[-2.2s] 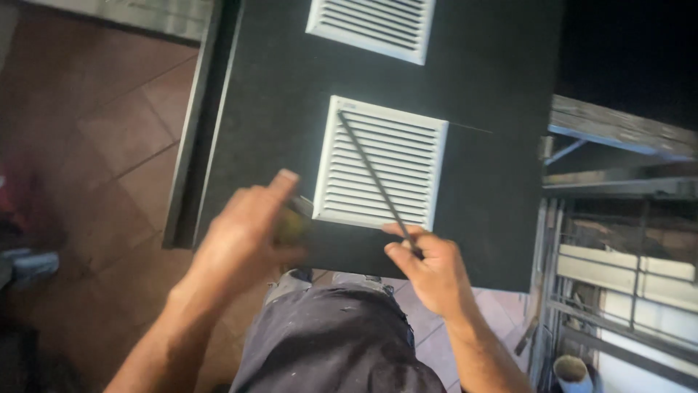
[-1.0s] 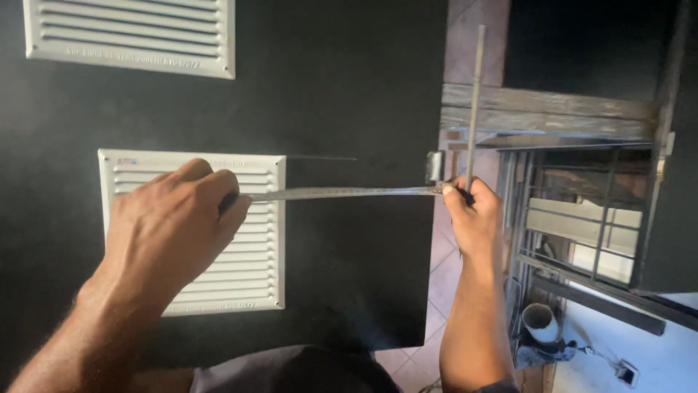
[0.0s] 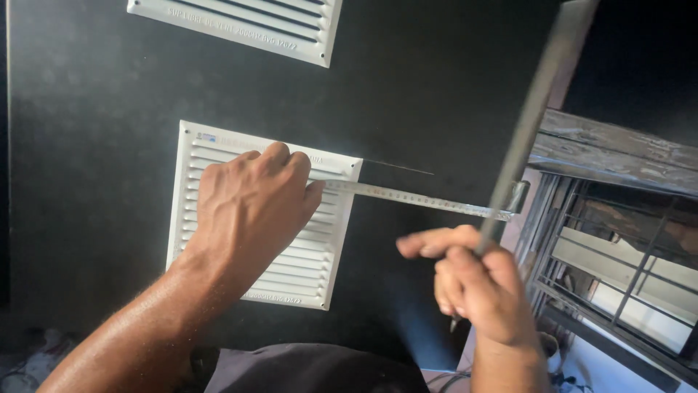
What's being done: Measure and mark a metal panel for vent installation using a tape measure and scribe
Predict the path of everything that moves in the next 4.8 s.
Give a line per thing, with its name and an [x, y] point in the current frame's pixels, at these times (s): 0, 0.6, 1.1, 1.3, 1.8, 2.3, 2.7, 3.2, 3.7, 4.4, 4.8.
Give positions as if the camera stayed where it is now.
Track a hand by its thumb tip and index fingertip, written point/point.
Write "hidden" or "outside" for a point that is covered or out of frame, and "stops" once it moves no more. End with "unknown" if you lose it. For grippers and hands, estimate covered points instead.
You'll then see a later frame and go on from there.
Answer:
yellow and grey tape measure: [294, 191] [294, 188] [284, 196] [285, 194] [281, 219] [252, 301] [256, 307] [257, 305] stops
long metal scribe: [510, 169] [455, 172] [483, 224] [487, 235] [496, 288] [474, 347] [452, 342] [444, 333] [403, 323] [392, 309] outside
left hand: [317, 181]/[286, 193] [315, 177]/[287, 189] [319, 194]/[285, 191] [317, 191]/[280, 195] [315, 220]/[282, 225] [294, 299]/[262, 296] [294, 304]/[255, 308] [287, 305]/[267, 305] stops
right hand: [456, 253]/[428, 255] [421, 238]/[403, 248] [445, 282]/[421, 292] [448, 292]/[425, 301] [448, 337]/[425, 342] [424, 385]/[402, 387] [407, 385]/[387, 385] [401, 371]/[384, 376] [371, 367]/[354, 366] [365, 351]/[350, 350] outside/[416, 371]

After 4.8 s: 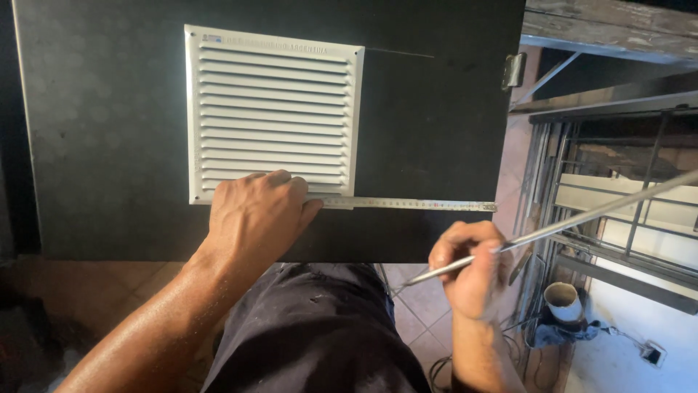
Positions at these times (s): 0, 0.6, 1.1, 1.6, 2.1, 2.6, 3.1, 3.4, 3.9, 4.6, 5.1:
yellow and grey tape measure: [288, 205] [287, 204] [288, 203] [288, 202] [287, 202] [287, 202] [288, 202] [287, 202] [285, 206] [299, 107] [293, 78]
long metal scribe: [540, 234] [510, 261] [513, 259] [512, 259] [513, 260] [513, 260] [514, 261] [513, 260] [533, 256] [612, 191] [580, 132]
left hand: [316, 207]/[293, 207] [315, 204]/[293, 206] [316, 202]/[295, 205] [315, 201]/[292, 205] [315, 204]/[293, 205] [315, 202]/[292, 205] [314, 201]/[293, 204] [313, 200]/[292, 204] [314, 209]/[295, 207] [348, 88]/[313, 98] [328, 72]/[287, 84]
right hand: [496, 240]/[451, 241] [456, 231]/[432, 232] [451, 228]/[428, 230] [450, 225]/[428, 228] [449, 226]/[429, 229] [448, 226]/[428, 230] [448, 226]/[427, 230] [447, 226]/[427, 231] [483, 230]/[456, 237] [541, 178]/[510, 189] [529, 128]/[498, 142]

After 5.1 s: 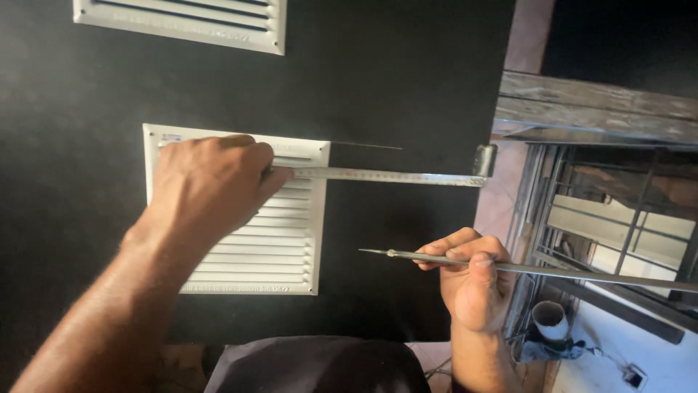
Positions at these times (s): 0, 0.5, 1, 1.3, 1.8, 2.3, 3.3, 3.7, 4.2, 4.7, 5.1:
yellow and grey tape measure: [253, 179] [259, 177] [261, 195] [219, 266] [62, 264] [40, 275] stops
long metal scribe: [529, 270] [505, 239] [509, 257] [528, 349] outside outside [337, 222] [333, 218] [333, 223] [333, 231] [332, 230]
left hand: [290, 172]/[248, 183] [291, 168]/[245, 191] [302, 190]/[250, 200] [277, 255]/[235, 256] [109, 255]/[85, 246] [204, 263]/[185, 227] [255, 234]/[237, 173] [259, 227]/[235, 171] [255, 228]/[235, 174] [265, 278]/[269, 191] [256, 289]/[275, 190]
right hand: [481, 256]/[453, 260] [454, 227]/[431, 234] [456, 247]/[432, 251] [458, 320]/[429, 318] outside outside [292, 223]/[317, 199] [286, 218]/[314, 200] [289, 220]/[318, 201] [297, 213]/[310, 170] [293, 216]/[310, 183]

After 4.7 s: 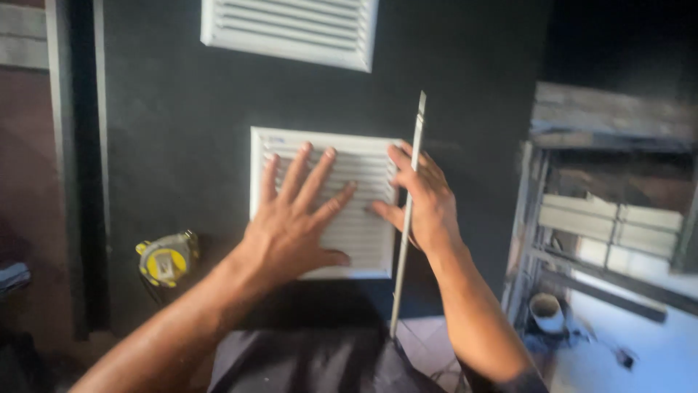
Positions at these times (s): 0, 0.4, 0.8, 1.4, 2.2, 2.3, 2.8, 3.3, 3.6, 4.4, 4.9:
long metal scribe: [408, 216] [405, 215] [488, 300] [500, 296] [510, 271] [510, 270] [496, 328] outside outside [304, 181] [255, 159]
white louvered vent cover: [325, 204] [323, 202] [323, 202] [321, 206] [322, 206] [321, 204] [319, 205] [314, 205] [315, 205] [325, 202] [347, 172]
left hand: [346, 262]/[354, 183] [332, 275]/[353, 184] [329, 280]/[350, 187] [325, 281]/[353, 185] [328, 282]/[354, 187] [328, 283]/[353, 187] [325, 280]/[352, 185] [326, 280]/[353, 180] [325, 281]/[352, 181] [357, 218]/[350, 160] [375, 201]/[369, 161]
right hand: [371, 204]/[390, 164] [368, 206]/[389, 175] [462, 228]/[452, 199] [444, 215]/[442, 205] [451, 187]/[442, 195] [449, 185]/[441, 194] [435, 235]/[429, 245] [424, 339]/[420, 345] [422, 350]/[418, 357] [224, 248]/[239, 224] [226, 256]/[230, 241]

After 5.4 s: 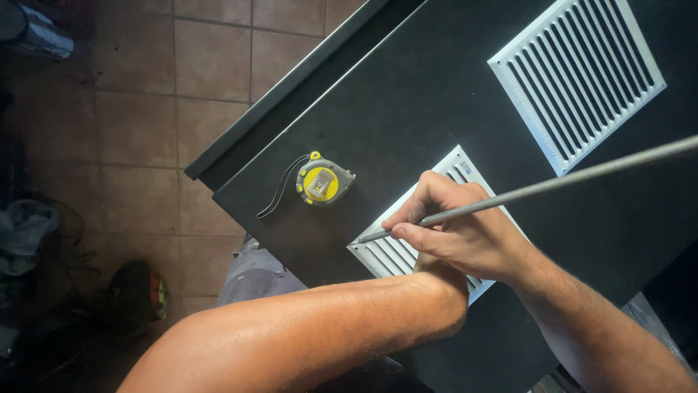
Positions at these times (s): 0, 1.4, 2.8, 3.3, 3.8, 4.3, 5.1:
long metal scribe: [526, 192] [642, 120] outside outside outside outside outside
white louvered vent cover: [440, 231] [426, 246] [442, 245] [443, 247] [441, 244] stops
left hand: [440, 270]/[464, 237] [412, 321]/[467, 257] [393, 310]/[480, 249] [398, 297]/[479, 249] [400, 282]/[477, 249] [393, 306]/[476, 250] [388, 307]/[474, 247]
right hand: [392, 235]/[406, 226] [522, 133]/[539, 128] [382, 351]/[388, 362] [375, 331]/[380, 335] [415, 372]/[421, 380] outside outside

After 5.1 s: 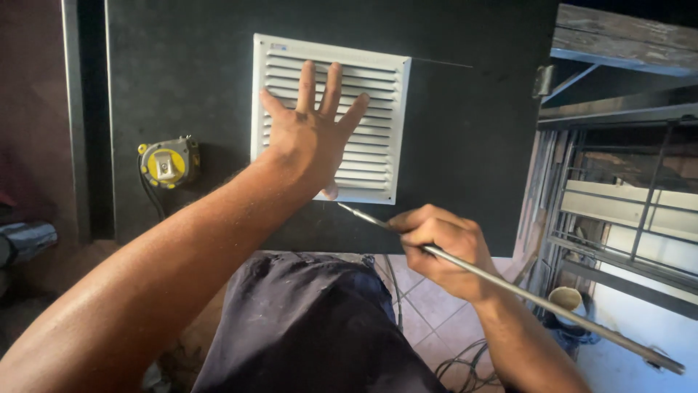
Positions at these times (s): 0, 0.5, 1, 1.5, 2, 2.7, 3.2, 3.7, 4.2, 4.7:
long metal scribe: [510, 287] [521, 275] [521, 268] [550, 267] [590, 247] [548, 201] [540, 189] [505, 223] [520, 228] [589, 197]
white louvered vent cover: [328, 120] [330, 119] [329, 117] [331, 119] [334, 124] [345, 138] [349, 144] outside outside outside
left hand: [336, 203]/[364, 94] [340, 203]/[365, 94] [339, 203]/[365, 94] [336, 202]/[367, 96] [335, 201]/[365, 100] [334, 200]/[303, 139] [314, 203]/[325, 153] outside outside outside
right hand: [402, 244]/[407, 245] [409, 234]/[416, 241] [414, 233]/[422, 237] [461, 234]/[467, 242] [513, 215]/[522, 217] [484, 176]/[490, 179] [500, 171]/[504, 180] [513, 201]/[476, 213] [519, 212]/[490, 233] [549, 214]/[511, 229]

